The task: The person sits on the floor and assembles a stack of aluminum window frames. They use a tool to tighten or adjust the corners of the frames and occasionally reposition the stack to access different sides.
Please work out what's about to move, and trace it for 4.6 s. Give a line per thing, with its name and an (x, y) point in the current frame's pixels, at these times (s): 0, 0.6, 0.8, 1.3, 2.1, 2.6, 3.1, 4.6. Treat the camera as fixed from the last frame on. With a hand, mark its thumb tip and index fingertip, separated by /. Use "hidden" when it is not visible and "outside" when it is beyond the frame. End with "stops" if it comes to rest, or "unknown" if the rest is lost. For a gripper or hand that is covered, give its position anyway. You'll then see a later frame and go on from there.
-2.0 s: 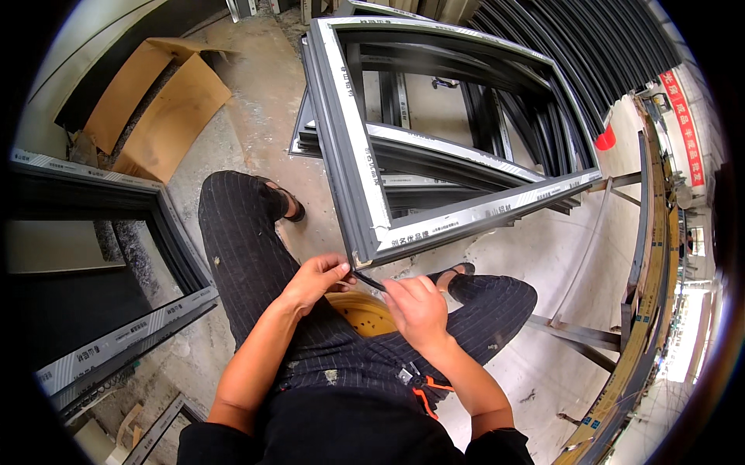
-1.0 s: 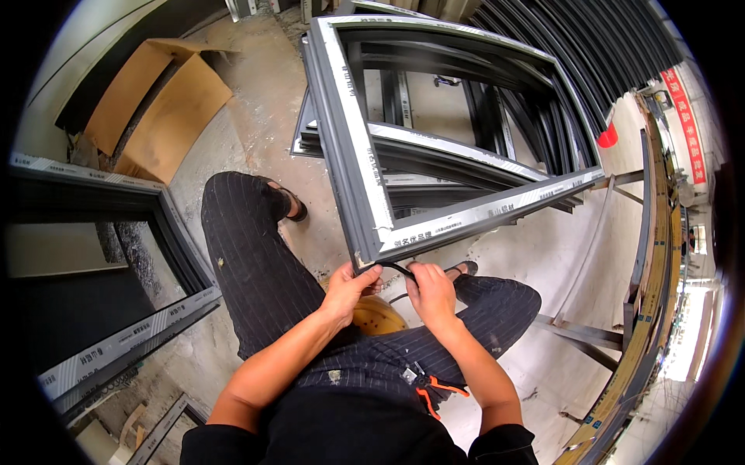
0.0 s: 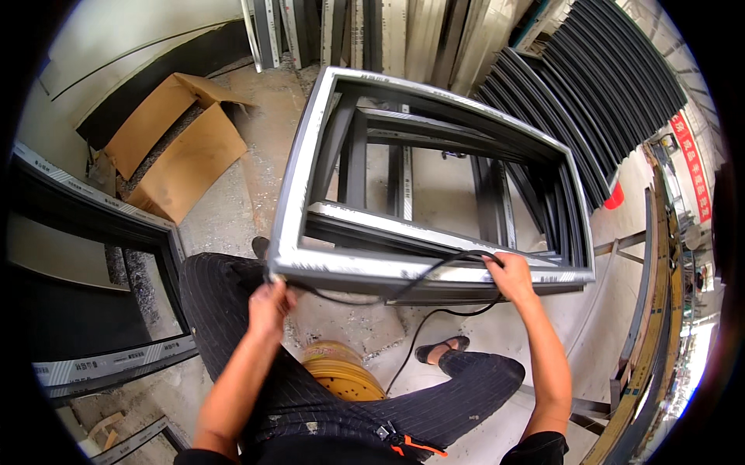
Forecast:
gray aluminum window frame with white tape: (431, 186) (388, 170) (392, 170) (406, 179) (424, 182) (433, 186) (428, 183) (448, 200)
black rubber seal strip: (402, 291) (324, 223) (343, 242) (372, 260) (384, 267) (398, 274) (390, 273) (425, 312)
left hand: (279, 280)/(286, 288) (233, 178)/(233, 188) (236, 177)/(237, 185) (249, 185)/(252, 196) (289, 211)/(292, 222) (324, 233)/(324, 244) (285, 211)/(283, 222) (328, 235)/(331, 248)
right hand: (487, 260)/(491, 262) (419, 259)/(420, 239) (490, 307)/(491, 280) (558, 327)/(564, 321) (555, 326)/(561, 320) (553, 325)/(560, 319) (553, 325)/(560, 319) (505, 366)/(506, 363)

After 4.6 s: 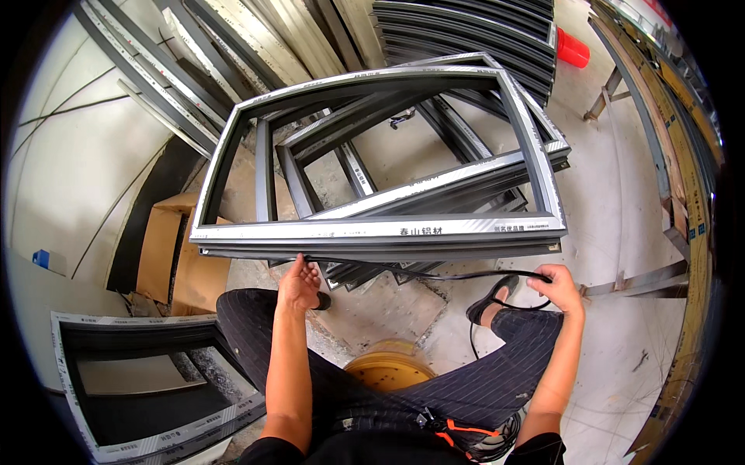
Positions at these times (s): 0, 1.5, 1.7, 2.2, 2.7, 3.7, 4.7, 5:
gray aluminum window frame with white tape: (378, 160) (378, 160) (378, 160) (378, 160) (378, 160) (378, 160) (387, 165) (394, 155)
black rubber seal strip: (407, 273) (418, 253) (422, 253) (410, 258) (426, 256) (445, 254) (488, 260) (444, 289)
left hand: (297, 254)/(306, 263) (376, 253)/(379, 262) (385, 251)/(385, 263) (357, 254)/(361, 265) (404, 262)/(411, 272) (458, 251)/(467, 263) (352, 224)/(351, 216) (315, 186)/(320, 185)
right hand: (532, 284)/(533, 281) (541, 262)/(543, 254) (538, 263)/(542, 255) (540, 262)/(542, 258) (538, 263)/(542, 254) (540, 263)/(546, 256) (496, 240)/(508, 249) (437, 285)/(445, 271)

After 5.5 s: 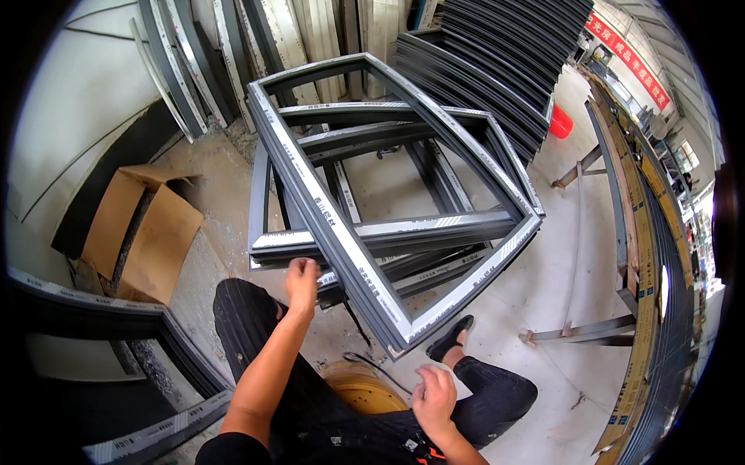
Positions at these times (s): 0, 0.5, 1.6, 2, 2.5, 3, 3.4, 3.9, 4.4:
black rubber seal strip: (359, 328) (364, 343) (406, 358) (400, 361) (401, 363) (400, 361) (406, 368) (401, 367) (398, 370)
left hand: (312, 260)/(314, 262) (373, 347)/(379, 356) (336, 261)/(341, 270) (346, 275)/(350, 283) (357, 297)/(356, 306) (375, 324)/(371, 329) (387, 343)/(387, 348) (375, 332)/(383, 337) (369, 326)/(379, 328)
right hand: (422, 385)/(421, 372) (376, 386)/(380, 360) (441, 393)/(444, 384) (429, 388)/(428, 383) (419, 390)/(417, 386) (418, 391)/(421, 387) (417, 390)/(423, 387) (429, 374)/(433, 369) (458, 261)/(466, 273)

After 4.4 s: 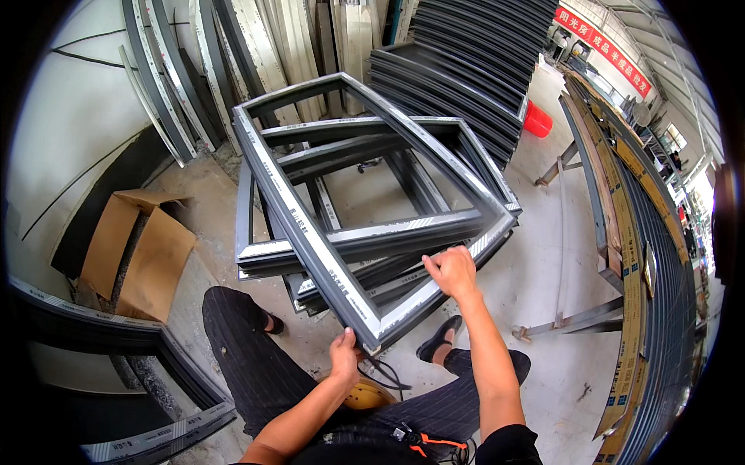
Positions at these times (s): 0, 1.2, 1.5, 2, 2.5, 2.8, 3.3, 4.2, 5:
gray aluminum window frame with white tape: (372, 203) (381, 216) stops
black rubber seal strip: (381, 370) (312, 351) (312, 353) (317, 353) (313, 351) (313, 351) (308, 347) (318, 354) (299, 377)
orange-handled cutting pliers: (419, 443) (419, 443) (401, 436) (381, 406) (350, 367) (342, 361) (344, 360) (358, 367) (398, 440)
left hand: (348, 328)/(359, 331) (308, 360)/(316, 365) (309, 358)/(308, 359) (310, 354)/(310, 358) (310, 350)/(315, 356) (309, 351)/(313, 357) (306, 352)/(304, 353) (308, 350)/(311, 356) (291, 334)/(293, 341)
right hand: (426, 259)/(437, 270) (398, 395)/(406, 381) (398, 442)/(403, 426) (371, 416)/(367, 401) (343, 380)/(349, 368) (336, 373)/(342, 362) (339, 373)/(344, 364) (357, 376)/(370, 367) (372, 410)/(380, 398)

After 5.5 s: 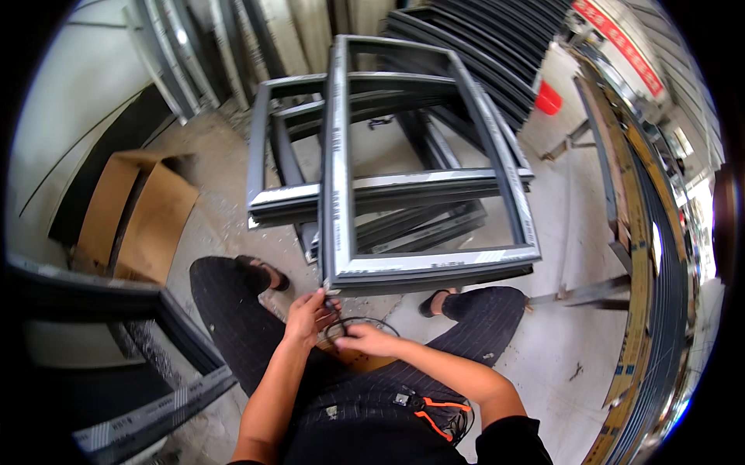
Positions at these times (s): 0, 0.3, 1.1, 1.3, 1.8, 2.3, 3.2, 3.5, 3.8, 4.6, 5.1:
black rubber seal strip: (339, 320) (347, 300) (327, 317) (322, 321) (347, 295) (352, 295) (367, 289) (366, 283) (365, 277) (371, 280) (349, 298)
left hand: (318, 289)/(326, 295) (322, 303)/(326, 304) (322, 303)/(326, 303) (318, 303)/(324, 302) (321, 292)/(328, 301) (328, 296)/(331, 303) (271, 260)/(278, 270) (268, 261)/(275, 268) (267, 261)/(275, 269) (282, 274)/(289, 279) (405, 336)/(406, 325)
right hand: (337, 343)/(340, 345) (366, 308)/(369, 305) (347, 331)/(344, 321) (350, 339)/(344, 332) (379, 304)/(371, 289) (382, 304)/(376, 293) (444, 301)/(447, 298) (438, 297)/(443, 291) (438, 288)/(442, 282) (436, 297)/(440, 293) (419, 336)/(420, 326)

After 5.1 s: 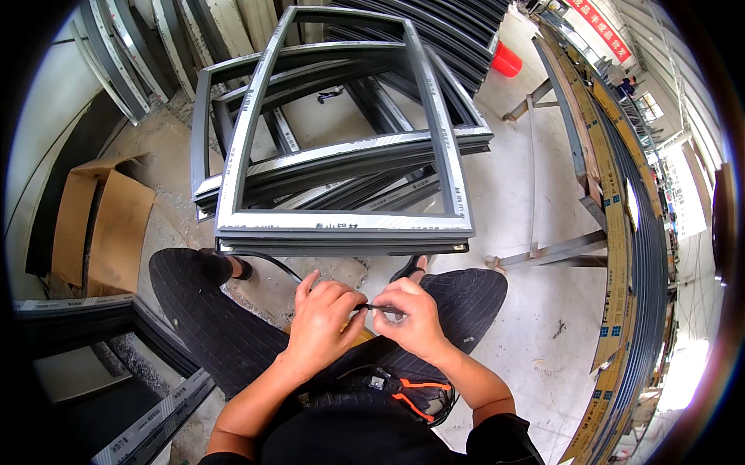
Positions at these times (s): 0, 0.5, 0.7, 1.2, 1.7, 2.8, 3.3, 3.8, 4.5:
black rubber seal strip: (298, 279) (268, 278) (267, 277) (269, 281) (268, 281) (280, 287) (266, 291) (284, 294) (305, 254)
orange-handled cutting pliers: (402, 389) (404, 389) (402, 388) (381, 362) (355, 339) (397, 337) (369, 324) (347, 331) (343, 333)
left hand: (362, 314)/(361, 303) (314, 307)/(311, 301) (313, 306)/(310, 303) (317, 308)/(314, 308) (321, 311)/(318, 309) (366, 333)/(361, 326) (282, 280)/(278, 284) (301, 271)/(301, 275) (237, 254)/(245, 259)
right hand: (378, 313)/(378, 302) (391, 394)/(397, 371) (387, 391)/(394, 374) (378, 354)/(369, 337) (337, 345)/(337, 337) (391, 345)/(404, 339) (367, 329)/(371, 325) (343, 347)/(337, 324) (372, 251)/(369, 245)

